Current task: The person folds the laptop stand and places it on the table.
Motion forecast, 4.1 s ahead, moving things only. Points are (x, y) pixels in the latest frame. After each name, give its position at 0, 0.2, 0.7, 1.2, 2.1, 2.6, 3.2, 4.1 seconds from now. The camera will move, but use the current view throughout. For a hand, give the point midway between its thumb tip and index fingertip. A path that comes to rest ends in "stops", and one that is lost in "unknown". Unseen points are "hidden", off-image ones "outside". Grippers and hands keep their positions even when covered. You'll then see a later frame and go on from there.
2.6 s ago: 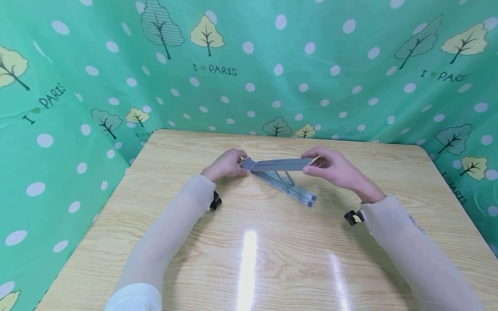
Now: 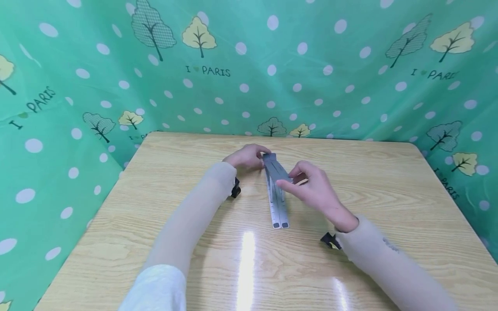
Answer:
left hand: (265, 160) (266, 160) (268, 159) (260, 159) (263, 177) (265, 182) (266, 184) (266, 186)
right hand: (282, 181) (280, 182) (280, 182) (293, 170) (289, 177) (286, 178) (282, 183) (278, 185)

